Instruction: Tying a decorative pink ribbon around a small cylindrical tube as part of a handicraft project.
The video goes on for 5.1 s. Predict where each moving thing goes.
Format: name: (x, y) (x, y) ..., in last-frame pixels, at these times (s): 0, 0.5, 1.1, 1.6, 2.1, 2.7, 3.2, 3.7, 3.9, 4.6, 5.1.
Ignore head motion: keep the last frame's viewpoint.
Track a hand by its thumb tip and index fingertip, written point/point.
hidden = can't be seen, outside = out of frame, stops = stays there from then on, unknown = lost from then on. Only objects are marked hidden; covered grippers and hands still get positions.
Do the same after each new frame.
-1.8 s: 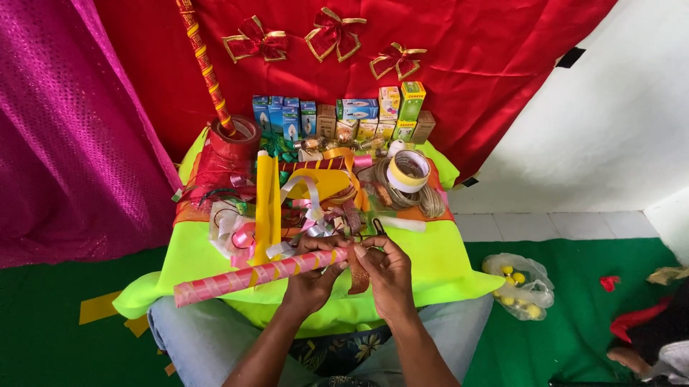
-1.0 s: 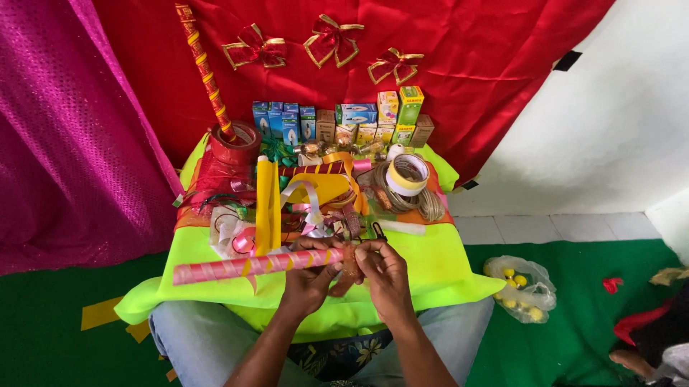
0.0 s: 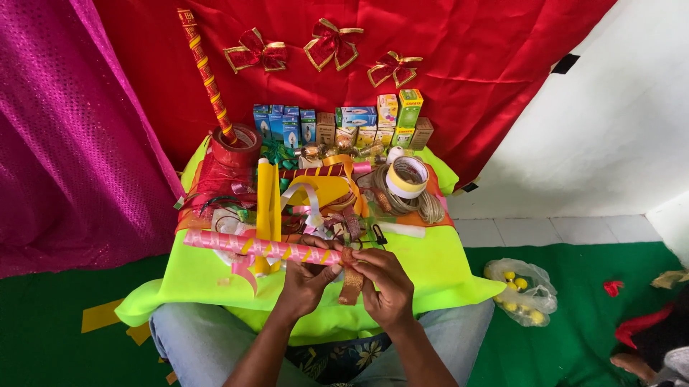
pink tube with yellow spiral stripe: (267, 248) (270, 243) (269, 235) (270, 236) (270, 237) (276, 233) (268, 242) (266, 246) (267, 243) (275, 243) (280, 241)
long copper glitter ribbon strip: (351, 279) (351, 277) (345, 273) (346, 266) (344, 269) (348, 270) (349, 256) (345, 257) (344, 256) (350, 252) (355, 258)
left hand: (341, 265)/(331, 251) (341, 262)/(333, 249) (341, 259)/(336, 244) (340, 254)/(335, 242) (341, 254)/(341, 242) (346, 252)/(349, 250) (336, 240)/(338, 234) (332, 238)/(325, 237) (332, 240)/(331, 248) (342, 247)/(344, 243) (346, 254)/(344, 252)
right hand: (362, 269)/(355, 264) (361, 270)/(355, 264) (353, 263)/(350, 246) (356, 259)/(352, 245) (355, 259)/(348, 251) (357, 265)/(353, 256) (372, 263)/(362, 250) (348, 272)/(344, 267) (348, 272)/(347, 269) (356, 259)/(353, 262) (368, 249)/(358, 245)

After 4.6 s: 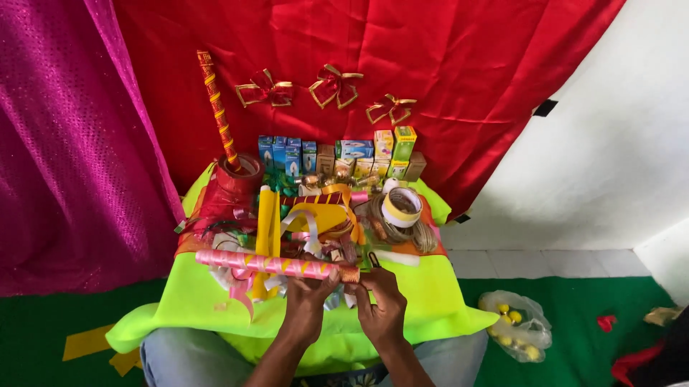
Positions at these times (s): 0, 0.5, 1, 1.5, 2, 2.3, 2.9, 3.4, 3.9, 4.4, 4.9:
pink tube with yellow spiral stripe: (277, 266) (282, 263) (277, 272) (278, 275) (277, 275) (274, 278) (276, 282) (280, 270) (283, 269) (285, 259) (286, 250)
long copper glitter ribbon strip: (349, 275) (354, 281) (347, 269) (349, 275) (356, 292) (354, 286) (355, 286) (353, 289) (352, 299) (350, 289) (353, 279)
left hand: (341, 271)/(343, 267) (345, 278)/(343, 275) (338, 269)/(340, 270) (338, 274)/(330, 276) (350, 287)/(346, 284) (344, 285)/(332, 281) (345, 290)/(333, 277) (343, 285)/(329, 276) (346, 289)/(332, 281) (347, 279)/(342, 276) (351, 271)/(344, 267)
right hand: (355, 283)/(352, 285) (366, 273)/(357, 268) (351, 285)/(353, 282) (355, 279)/(354, 279) (364, 273)/(362, 274) (376, 286)/(376, 268) (358, 297)/(360, 282) (363, 293)/(372, 271) (361, 285)/(368, 268) (358, 289)/(366, 272) (360, 280)/(371, 253)

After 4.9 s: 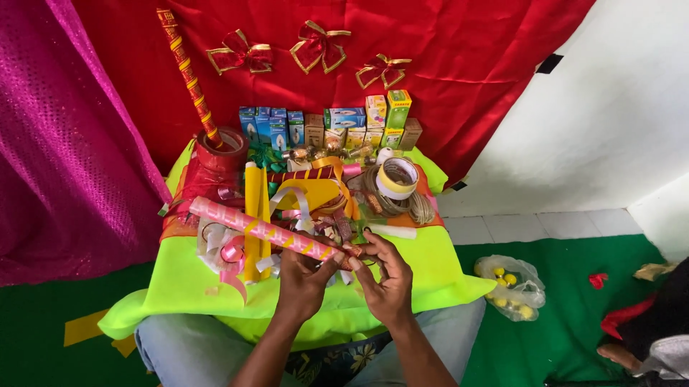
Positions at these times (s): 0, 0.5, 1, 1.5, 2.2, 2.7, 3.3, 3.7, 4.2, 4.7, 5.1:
pink tube with yellow spiral stripe: (273, 234) (258, 228) (269, 226) (269, 228) (273, 228) (274, 229) (277, 233) (277, 229) stops
long copper glitter ribbon strip: (346, 261) (331, 253) (335, 262) (336, 264) (336, 261) (337, 255) (340, 251) (337, 254) stops
left hand: (343, 253)/(335, 249) (323, 242)/(311, 238) (337, 254)/(322, 241) (335, 253)/(323, 240) (335, 244)/(319, 231) (329, 249)/(318, 235) (326, 256)/(318, 242) (335, 252)/(322, 236) (329, 247)/(313, 229) stops
right hand: (353, 262)/(364, 233) (361, 253)/(365, 231) (348, 252)/(350, 234) (347, 254)/(348, 239) (348, 259)/(342, 257) (344, 255)/(344, 250) (348, 251)/(350, 246) (346, 254)/(348, 248) (333, 260)/(337, 249) stops

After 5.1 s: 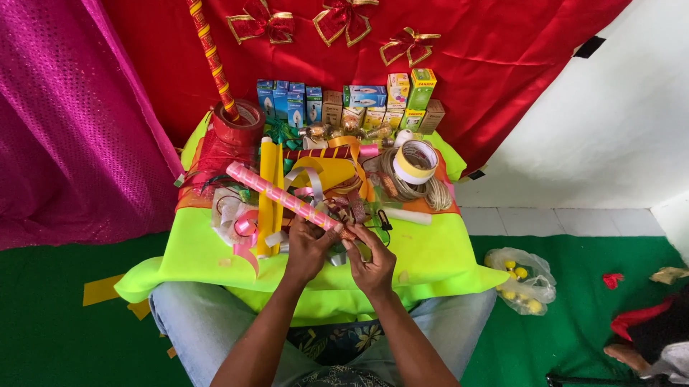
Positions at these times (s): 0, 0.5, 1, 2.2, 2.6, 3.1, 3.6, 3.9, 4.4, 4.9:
pink tube with yellow spiral stripe: (289, 201) (293, 202) (292, 202) (312, 210) (318, 215) (318, 214) (318, 221) (322, 230) (331, 240) (331, 240)
long copper glitter ribbon strip: (347, 233) (352, 234) (350, 236) (370, 234) (378, 234) (379, 233) (374, 253) (340, 289) (319, 302) (320, 302)
left hand: (344, 225)/(329, 209) (327, 223)/(327, 211) (329, 222)/(323, 208) (320, 216)/(318, 199) (317, 218)/(317, 205) (309, 216)/(314, 206) (299, 218)/(307, 211) (309, 218)/(320, 219) (330, 223)/(333, 229) (332, 224)/(336, 229)
right hand: (346, 241)/(354, 226) (351, 238)/(355, 225) (340, 242)/(351, 226) (367, 230)/(366, 221) (379, 227)/(372, 223) (385, 227)/(375, 225) (405, 229)/(372, 223) (382, 227)/(364, 227) (372, 230)/(362, 230) (369, 230)/(361, 230)

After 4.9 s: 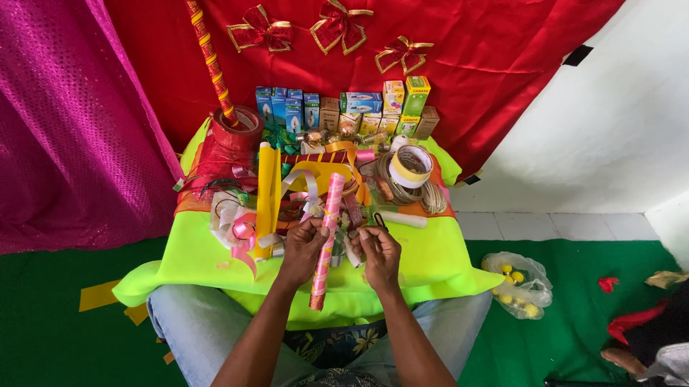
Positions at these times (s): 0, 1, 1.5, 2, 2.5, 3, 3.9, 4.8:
pink tube with yellow spiral stripe: (327, 241) (329, 246) (345, 227) (318, 219) (295, 212) (284, 208) (294, 203) (295, 202)
long copper glitter ribbon strip: (317, 302) (318, 303) (294, 253) (256, 211) (239, 189) (238, 171) (252, 158) (255, 157)
left hand: (328, 225)/(332, 230) (340, 239)/(334, 238) (331, 226)/(336, 224) (323, 224)/(330, 226) (328, 229)/(324, 217) (305, 227)/(298, 208) (317, 227)/(310, 202) (317, 227)/(311, 204)
right hand: (365, 232)/(357, 231) (332, 205)/(333, 196) (396, 200)/(401, 200) (385, 223)/(383, 228) (354, 235)/(351, 241) (384, 200)/(383, 203) (392, 170)/(387, 167) (396, 198)/(406, 183)

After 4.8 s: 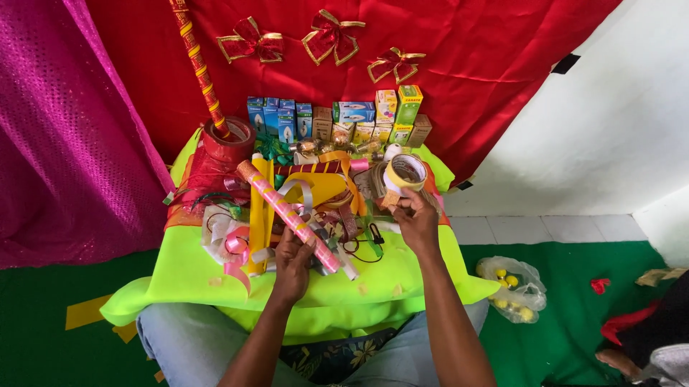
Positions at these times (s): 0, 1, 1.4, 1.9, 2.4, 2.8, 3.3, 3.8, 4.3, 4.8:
short copper glitter ribbon piece: (391, 199) (389, 209) (384, 206) (378, 212) (376, 209) (375, 204) (374, 203) (374, 203) (376, 208) (400, 198)
right hand: (391, 208)/(400, 192) (388, 216)/(388, 207) (393, 209)/(394, 203) (392, 210)/(388, 197) (384, 203)/(381, 193) (386, 206)/(383, 197) (384, 204)/(383, 194) (386, 206)/(387, 197) (386, 214)/(385, 199) (415, 194)/(412, 188)

